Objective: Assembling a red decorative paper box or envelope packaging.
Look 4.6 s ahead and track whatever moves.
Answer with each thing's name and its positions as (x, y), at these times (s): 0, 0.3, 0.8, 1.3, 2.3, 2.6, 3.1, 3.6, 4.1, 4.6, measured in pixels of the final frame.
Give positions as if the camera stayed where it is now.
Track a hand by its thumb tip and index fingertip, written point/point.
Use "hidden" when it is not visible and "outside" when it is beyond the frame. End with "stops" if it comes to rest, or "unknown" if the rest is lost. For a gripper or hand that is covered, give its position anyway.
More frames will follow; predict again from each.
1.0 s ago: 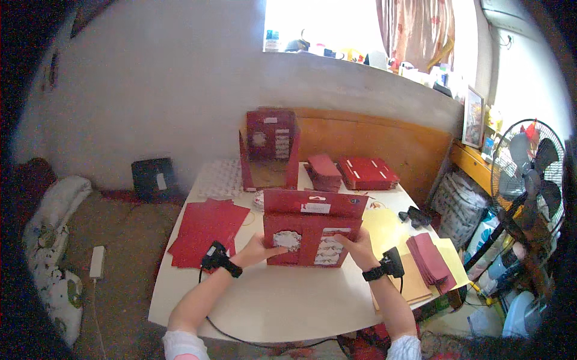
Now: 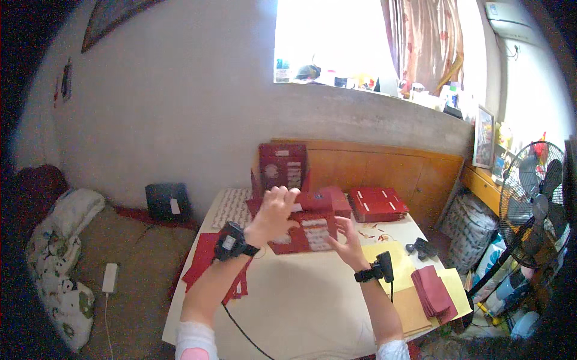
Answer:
red decorated paper envelope: (302, 223) (268, 161) (290, 136) (292, 134) (279, 129) (276, 131) (269, 146) (280, 168) (284, 171) (286, 180)
stack of red decorated paper envelopes: (282, 167) (282, 167) (282, 167) (282, 167) (282, 167) (282, 167) (282, 167) (282, 167) (282, 167) (273, 198)
left hand: (295, 223)/(297, 191) (271, 153)/(270, 128) (291, 121)/(299, 103) (294, 124)/(302, 105) (277, 123)/(278, 94) (273, 124)/(274, 94) (269, 139)/(260, 112) (283, 163)/(285, 138) (288, 160)/(289, 150) (284, 173)/(284, 170)
right hand: (325, 238)/(333, 220) (357, 252)/(366, 233) (364, 270)/(374, 252) (355, 280)/(364, 261) (355, 280)/(365, 261) (355, 281)/(365, 262) (343, 252)/(348, 241) (311, 220)/(313, 211) (286, 221)/(281, 215) (285, 220)/(286, 208)

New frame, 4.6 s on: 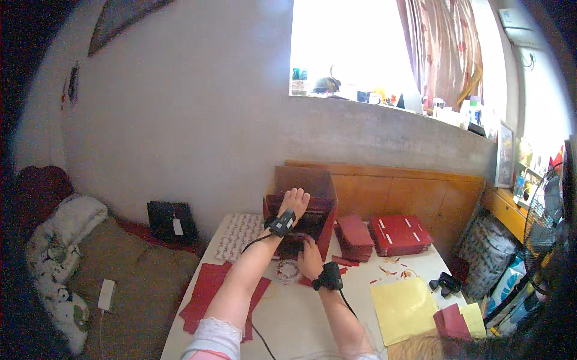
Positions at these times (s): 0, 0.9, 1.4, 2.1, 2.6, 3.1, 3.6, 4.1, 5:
red decorated paper envelope: (305, 209) (311, 204) (305, 204) (308, 197) (302, 198) (280, 195) (302, 195) stops
stack of red decorated paper envelopes: (292, 243) (311, 218) hidden hidden hidden hidden hidden hidden hidden
left hand: (303, 201)/(303, 198) (299, 207)/(302, 206) (306, 198)/(305, 192) (309, 216)/(310, 200) (309, 230)/(306, 218) (292, 210)/(299, 198) (313, 210)/(317, 197) (319, 207)/(322, 196) (313, 210)/(320, 196)
right hand: (302, 252)/(304, 239) (332, 229)/(353, 213) (319, 239)/(339, 226) (321, 241)/(338, 229) (319, 248)/(340, 236) (307, 282)/(321, 264) (345, 338)/(348, 323) (355, 345)/(356, 332) (354, 338)/(362, 317)

